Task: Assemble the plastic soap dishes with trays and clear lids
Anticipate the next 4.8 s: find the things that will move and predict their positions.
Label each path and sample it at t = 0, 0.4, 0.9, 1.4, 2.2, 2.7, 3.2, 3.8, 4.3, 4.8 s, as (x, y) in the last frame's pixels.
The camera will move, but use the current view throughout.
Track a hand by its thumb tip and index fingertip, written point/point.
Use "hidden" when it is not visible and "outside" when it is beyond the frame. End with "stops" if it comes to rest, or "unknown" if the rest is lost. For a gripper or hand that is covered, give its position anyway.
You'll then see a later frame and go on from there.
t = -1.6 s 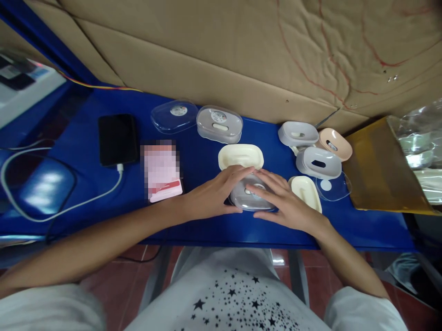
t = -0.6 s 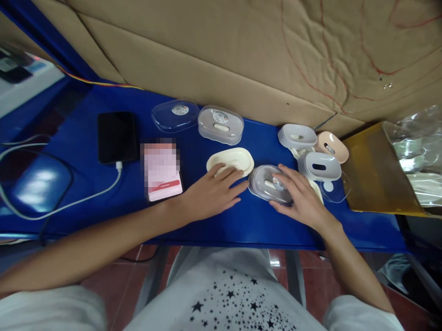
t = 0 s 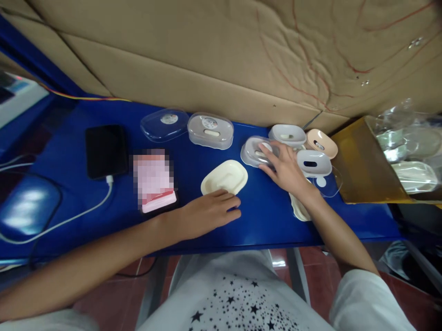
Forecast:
grey slotted soap dish: (260, 154) (255, 144) stops
clear lid with sticker: (261, 150) (256, 139) stops
cream drip tray: (260, 155) (255, 145) stops
grey slotted soap dish: (313, 163) (313, 163) (313, 163) (313, 163) (282, 162) (275, 197) (266, 185) (273, 173) (267, 175) (247, 202)
cream drip tray: (300, 207) (304, 197) (266, 194) (252, 203) (249, 201) (247, 204) (246, 202) (245, 204) (246, 204) (246, 217)
clear lid with sticker: (327, 182) (327, 182) (324, 186) (311, 201) (308, 198) stops
cream drip tray: (224, 179) (236, 185) (223, 164) stops
left hand: (228, 212)/(233, 218) (230, 210)/(246, 202) (226, 197)/(242, 189) (234, 211)/(237, 216) (235, 213)/(234, 215) (234, 215)/(240, 215) (237, 216)/(247, 209) (236, 222)/(236, 217) (235, 220)/(243, 206) (237, 227)/(255, 190)
right hand: (261, 165)/(258, 144) (310, 191)/(308, 179) (310, 197)/(309, 183) (327, 222)/(323, 216) (285, 176)/(281, 154) (293, 169)/(284, 168) (273, 213)/(264, 189) (295, 167)/(291, 161) (273, 196)/(269, 172) (260, 217)/(242, 207)

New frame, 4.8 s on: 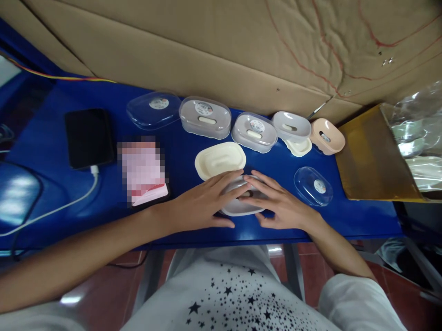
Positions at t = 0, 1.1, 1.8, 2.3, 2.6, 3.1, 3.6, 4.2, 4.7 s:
grey slotted soap dish: (244, 197) (244, 190) (241, 203) (240, 206) (239, 206) (310, 177) (332, 182) stops
cream drip tray: (242, 212) (244, 190) hidden hidden hidden hidden hidden (326, 179) (326, 179)
clear lid with sticker: (314, 187) (310, 181) (243, 199) (243, 202) (244, 201) (311, 170) (332, 175) stops
grey slotted soap dish: (291, 125) (291, 125) (291, 125) (291, 125) (291, 125) (291, 125) (290, 137) (239, 179) (239, 188)
cream drip tray: (220, 161) (220, 161) (220, 161) (220, 161) (220, 161) (228, 168) (235, 178) (237, 183) (239, 188)
cream drip tray: (298, 144) (298, 144) (298, 144) (298, 144) (298, 144) (298, 144) (298, 144) (298, 144) (291, 140)
left hand: (233, 222)/(252, 184) (228, 210)/(245, 178) (231, 220)/(244, 165) (233, 219)/(248, 173) (234, 219)/(249, 176) (226, 191)/(235, 182) (223, 191)/(230, 151) (229, 197)/(236, 163) (227, 203)/(242, 171)
right hand: (257, 212)/(238, 202) (302, 190)/(309, 159) (245, 218)/(231, 196) (243, 220)/(231, 198) (246, 219)/(233, 197) (301, 164)/(303, 138) (293, 157)/(289, 146) (244, 199)/(227, 192) (287, 157)/(289, 143)

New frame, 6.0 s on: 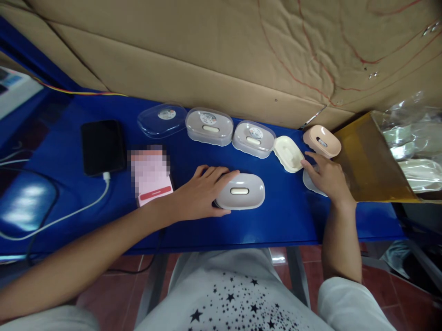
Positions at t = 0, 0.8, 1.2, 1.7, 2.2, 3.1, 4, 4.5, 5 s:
grey slotted soap dish: (240, 191) (243, 195) (241, 196) (242, 186) (241, 190) (219, 157) stops
cream drip tray: (240, 191) (242, 194) (241, 196) (241, 186) (240, 189) (218, 159) stops
clear lid with sticker: (162, 120) (154, 122) (134, 116) (246, 182) (242, 186) (220, 154) stops
peach slotted soap dish: (322, 142) (322, 142) (322, 142) (322, 142) (322, 142) (322, 140) (308, 137) (287, 162) (249, 189)
cream drip tray: (289, 154) (289, 154) (289, 154) (289, 154) (289, 154) (289, 154) (289, 154) (271, 162) (237, 213)
left hand: (226, 209)/(238, 174) (229, 213)/(245, 177) (230, 214)/(243, 175) (230, 202)/(236, 162) (231, 206)/(241, 168) (225, 199)/(244, 193) (230, 206)/(239, 203) (230, 208)/(238, 205) (238, 215)/(258, 195)
right hand: (302, 161)/(304, 153) (173, 138)/(151, 121) (151, 134)/(120, 93) (253, 200)/(247, 170) (241, 208)/(234, 179) (306, 151)/(314, 138) (303, 145)/(301, 134) (267, 165)/(274, 148) (254, 222)/(238, 209)

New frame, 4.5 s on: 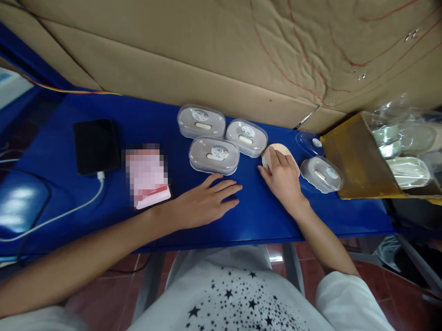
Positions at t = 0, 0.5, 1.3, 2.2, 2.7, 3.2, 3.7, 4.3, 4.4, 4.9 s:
grey slotted soap dish: (322, 175) (322, 175) (322, 175) (322, 175) (322, 175) (321, 179) (306, 158) (306, 158) (306, 158) (300, 155)
clear lid with sticker: (325, 172) (325, 172) (325, 172) (325, 172) (325, 172) (323, 175) (311, 147) (322, 142) stops
grey slotted soap dish: (214, 156) (214, 156) (214, 156) (214, 156) (214, 156) (219, 166) (223, 180) (229, 178) (233, 179) (230, 160)
cream drip tray: (215, 157) (215, 157) (215, 157) (215, 157) (215, 157) (222, 166) (252, 193) stops
clear lid with sticker: (216, 153) (216, 153) (216, 153) (216, 153) (216, 153) (221, 162) (224, 152) (207, 158) stops
peach slotted soap dish: (281, 160) (244, 187) (246, 192) (242, 194) (266, 176) (288, 167) stops
cream drip tray: (266, 161) (233, 210) (246, 193) (241, 193) (268, 177) (280, 177) stops
clear lid with sticker: (311, 143) (311, 143) (307, 140) (245, 191) (268, 173) (286, 163) (286, 163) (277, 163) (278, 157) (278, 138)
left hand: (227, 207)/(235, 203) (234, 212)/(253, 192) (226, 207)/(247, 202) (229, 211)/(240, 170) (227, 197)/(243, 182) (214, 177)/(217, 159) (217, 165)/(221, 159) (230, 195)/(236, 186) (232, 194)/(239, 186) (217, 173)/(229, 171)
right hand: (263, 164)/(269, 147) (250, 219)/(234, 206) (302, 148)/(307, 133) (243, 212)/(235, 187) (262, 192)/(263, 163) (314, 188)/(320, 163) (308, 148)/(306, 138) (284, 170)/(277, 155) (293, 161)/(279, 153) (295, 167)/(293, 155)

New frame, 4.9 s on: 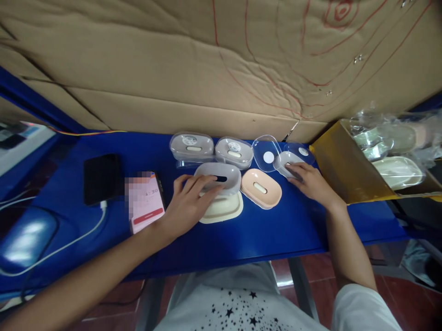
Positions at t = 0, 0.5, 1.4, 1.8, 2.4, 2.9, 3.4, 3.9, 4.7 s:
grey slotted soap dish: (234, 154) (234, 154) (234, 154) (234, 154) (234, 155) (271, 143) (295, 147) stops
clear lid with sticker: (234, 149) (234, 149) (234, 148) (259, 145) (271, 148) stops
grey slotted soap dish: (192, 148) (192, 148) (192, 148) (192, 148) (196, 152) (221, 136) (239, 154) stops
clear lid with sticker: (192, 143) (192, 143) (192, 143) (190, 145) (177, 146) stops
grey slotted soap dish: (290, 165) (293, 167) (312, 176) stops
cream drip tray: (222, 208) (222, 204) (222, 210) (222, 210) (222, 210) (222, 210) (222, 210) (222, 210) (231, 210)
left hand: (209, 192)/(220, 188) (223, 219)/(227, 210) (189, 153)/(188, 138) (186, 150)/(183, 136) (194, 163)/(202, 155) (212, 146)/(214, 136) (224, 161)/(233, 156) (204, 210)/(208, 180) (228, 231)/(234, 220)
right hand: (287, 178)/(284, 166) (283, 175)/(276, 167) (244, 169)/(242, 146) (253, 144)/(256, 132) (234, 165)/(236, 161) (281, 122)/(276, 132) (318, 116)/(308, 130) (308, 163)/(310, 161) (247, 205)/(239, 194)

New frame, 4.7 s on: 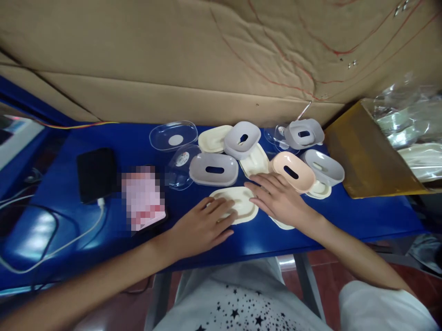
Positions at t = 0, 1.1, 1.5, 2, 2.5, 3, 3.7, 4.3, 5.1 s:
grey slotted soap dish: (214, 169) (229, 180) (222, 196) (219, 204) (223, 199) (223, 195) (186, 167) stops
cream drip tray: (233, 205) (230, 206) (223, 196) (223, 196) (225, 202) (226, 208) (205, 186) (188, 168) (188, 168)
clear lid with sticker: (181, 166) (181, 166) (181, 166) (200, 169) (225, 195) (225, 192) (187, 163) stops
peach slotted soap dish: (292, 172) (292, 172) (292, 172) (292, 172) (292, 172) (292, 172) (273, 172) (227, 196) (275, 205)
cream drip tray: (282, 219) (282, 219) (282, 219) (282, 219) (282, 219) (282, 219) (282, 219) (272, 203) (259, 221)
left hand: (231, 227)/(237, 216) (223, 214)/(237, 199) (219, 201)/(219, 179) (202, 187)/(201, 163) (226, 220)/(233, 192) (226, 212)/(230, 186) (212, 201)/(225, 186) (223, 216)/(231, 200) (232, 227)/(241, 214)
right hand: (251, 200)/(243, 188) (246, 199)/(240, 188) (241, 211)/(229, 205) (242, 218)/(229, 200) (244, 213)/(228, 189) (243, 207)/(226, 186) (265, 187)/(258, 177) (277, 222)/(266, 210) (290, 225)/(283, 213)

